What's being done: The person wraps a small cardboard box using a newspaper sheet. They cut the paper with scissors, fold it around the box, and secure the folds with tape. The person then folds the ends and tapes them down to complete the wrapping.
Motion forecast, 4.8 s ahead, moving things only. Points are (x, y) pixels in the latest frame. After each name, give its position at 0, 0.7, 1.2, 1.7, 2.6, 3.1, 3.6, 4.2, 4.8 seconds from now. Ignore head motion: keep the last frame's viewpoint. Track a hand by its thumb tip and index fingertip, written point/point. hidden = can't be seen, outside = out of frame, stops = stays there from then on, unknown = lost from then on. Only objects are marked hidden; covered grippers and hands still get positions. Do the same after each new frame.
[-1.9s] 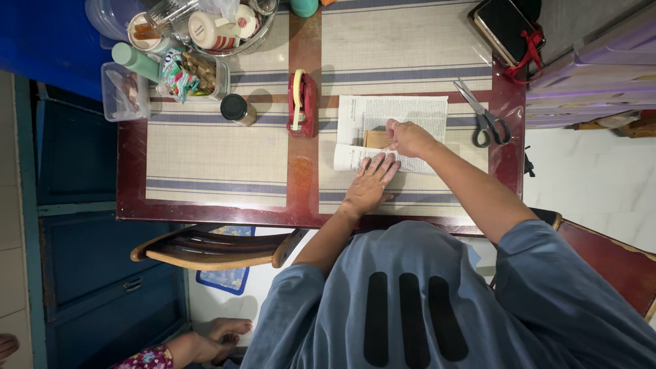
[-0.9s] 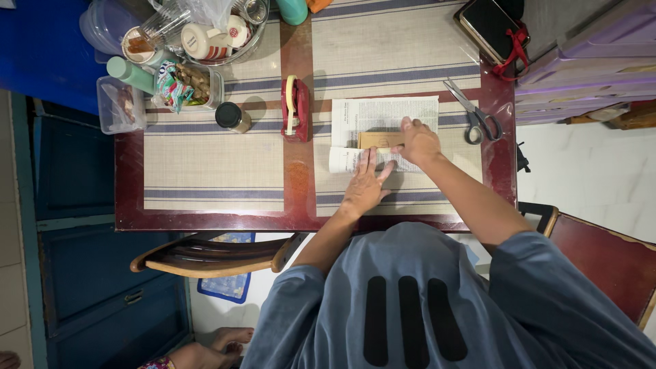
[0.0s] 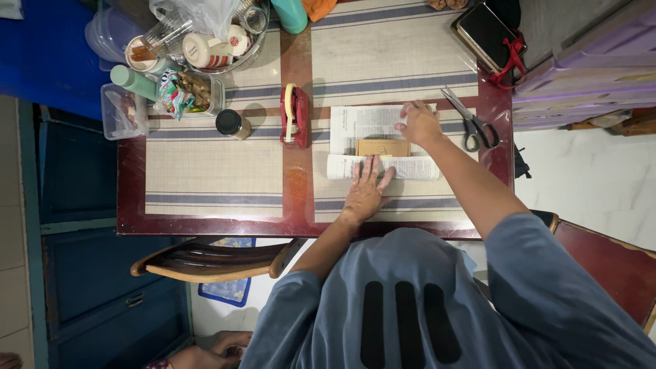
newspaper sheet: (383, 140) (385, 147) (388, 159) stops
left hand: (389, 201)/(393, 167) (380, 181)/(391, 166) (380, 177)/(389, 162) (371, 166)/(378, 159) (376, 166)/(374, 162) (376, 169)/(375, 164) (375, 169)/(373, 166) (377, 177)/(379, 165) (373, 180)/(373, 173)
right hand: (396, 129)/(403, 119) (397, 129)/(396, 119) (407, 155)/(399, 149) (416, 161)/(404, 154) (442, 153)/(437, 139) (408, 169)/(408, 152) (402, 168)/(396, 160) (403, 171)/(398, 160) (343, 146)/(345, 144)

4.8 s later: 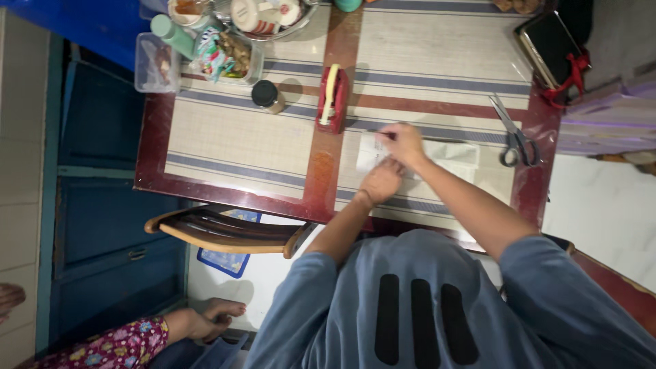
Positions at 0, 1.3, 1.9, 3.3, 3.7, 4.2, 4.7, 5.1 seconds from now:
piece of yellowish tape: hidden hidden (321, 130) hidden (433, 162) (426, 160) (423, 158) (419, 158)
left hand: (400, 176)/(401, 169) (401, 187)/(400, 157) (407, 180)/(406, 156) (402, 178)/(407, 164) stops
right hand: (377, 137)/(379, 134) (320, 125)/(323, 130) (319, 128)/(321, 130) (401, 143)/(400, 142) (432, 165)/(441, 155) (426, 160)/(435, 159) (421, 158)/(432, 157) (420, 161)/(431, 156)

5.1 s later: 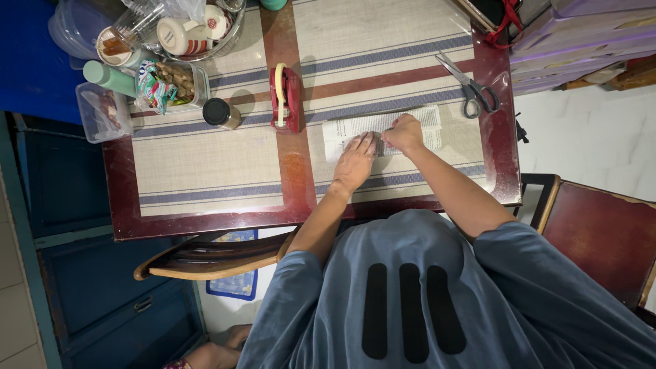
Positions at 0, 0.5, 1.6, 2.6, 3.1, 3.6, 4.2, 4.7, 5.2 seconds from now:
newspaper sheet: (380, 133) (381, 132) (380, 132) (382, 146) (379, 148) (381, 152) (381, 151) (381, 152) (379, 156)
piece of yellowish tape: (382, 133) (383, 134) hidden (382, 144) (381, 147) stops
left hand: (374, 157)/(374, 139) (373, 156)/(375, 135) (378, 158)/(381, 139) (377, 139)/(363, 122) (372, 134)/(356, 116) (373, 133)/(360, 121) (386, 135)/(361, 116) (382, 130)/(362, 117) (376, 132)/(366, 122)
right hand: (383, 136)/(393, 129) (383, 136)/(400, 128) (436, 137)/(447, 133) (404, 145)/(413, 132) (396, 124)/(400, 113) (393, 126)/(397, 123) (386, 119)/(396, 119) (391, 112)/(394, 115) (391, 120)/(392, 122)

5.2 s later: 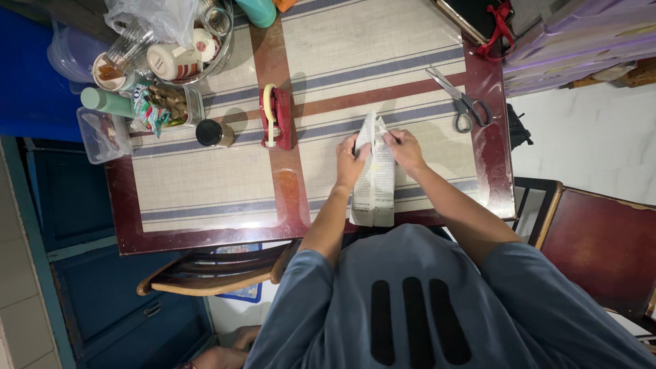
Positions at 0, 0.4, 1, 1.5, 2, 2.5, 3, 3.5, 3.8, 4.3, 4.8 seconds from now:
left hand: (369, 146)/(360, 135) (369, 143)/(360, 135) (372, 152)/(361, 138) (371, 146)/(364, 137) (367, 144)/(362, 135) (369, 143)/(366, 135) (367, 138)/(364, 134) (365, 138)/(363, 134) stops
right hand: (385, 133)/(386, 134) (383, 135)/(383, 137) (376, 139)/(375, 136) (379, 136)/(378, 135) (375, 137)/(376, 130) (376, 135)/(377, 132) (374, 137)/(375, 131) stops

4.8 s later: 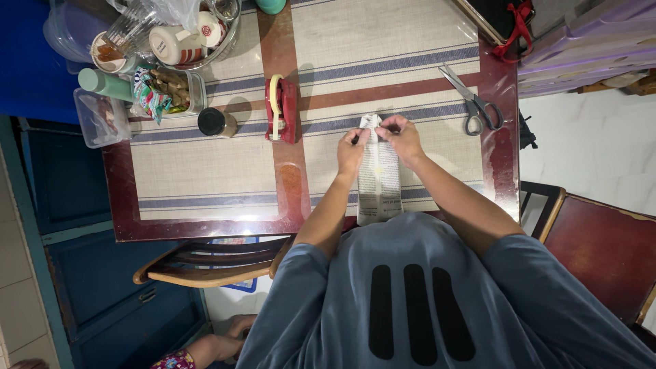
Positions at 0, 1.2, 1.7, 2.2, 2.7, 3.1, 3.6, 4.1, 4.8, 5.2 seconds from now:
piece of yellowish tape: (378, 171) (376, 172) (377, 172) (377, 169) (377, 168) (378, 172) (379, 171) (382, 163) (375, 164) (376, 157)
left hand: (369, 130)/(369, 136) (367, 141)/(367, 135) (369, 138)/(365, 132) (372, 141)/(369, 132) (370, 139)/(370, 134) (373, 158)/(368, 144) (374, 160)/(360, 141) (374, 155)/(362, 134) (370, 153)/(354, 138) (371, 141)/(357, 130)
right hand: (377, 129)/(381, 127) (381, 137)/(376, 136) (381, 136)/(377, 136) (380, 136)/(379, 132) (379, 138)/(377, 133) (382, 142)/(377, 139) (388, 159)/(386, 145) (389, 148)/(388, 131) (387, 151)/(386, 135) (384, 144)/(391, 118)

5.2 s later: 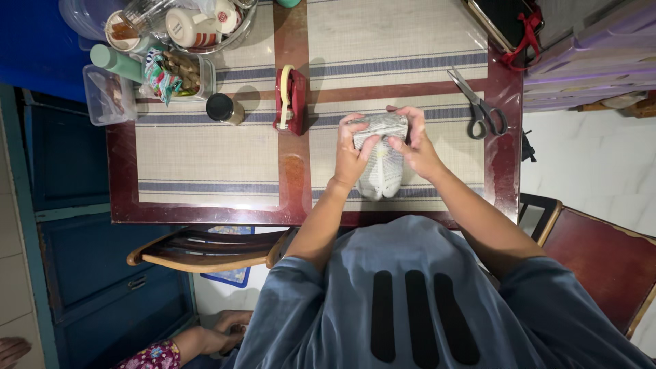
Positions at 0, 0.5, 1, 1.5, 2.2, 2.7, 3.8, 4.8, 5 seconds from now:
newspaper sheet: (380, 154) (385, 150) (384, 150) (384, 174) (340, 191) (320, 174) (370, 182) (336, 202) (313, 212)
piece of yellowish tape: (380, 153) (381, 154) (382, 156) (382, 157) (329, 175) (297, 163) (364, 167) (326, 186) (303, 198)
left hand: (377, 137)/(364, 125) (372, 139)/(363, 128) (372, 132)/(363, 114) (373, 135)/(366, 131) (315, 164)/(304, 159) (282, 162)/(282, 159) (355, 156)/(339, 138) (315, 178)/(304, 166) (290, 191)/(278, 181)
right hand: (390, 140)/(398, 115) (399, 128)/(398, 110) (398, 126)/(395, 112) (389, 132)/(387, 128) (333, 131)/(322, 139) (347, 197)/(350, 156) (378, 144)/(372, 119) (317, 129)/(315, 130) (280, 121)/(282, 118)

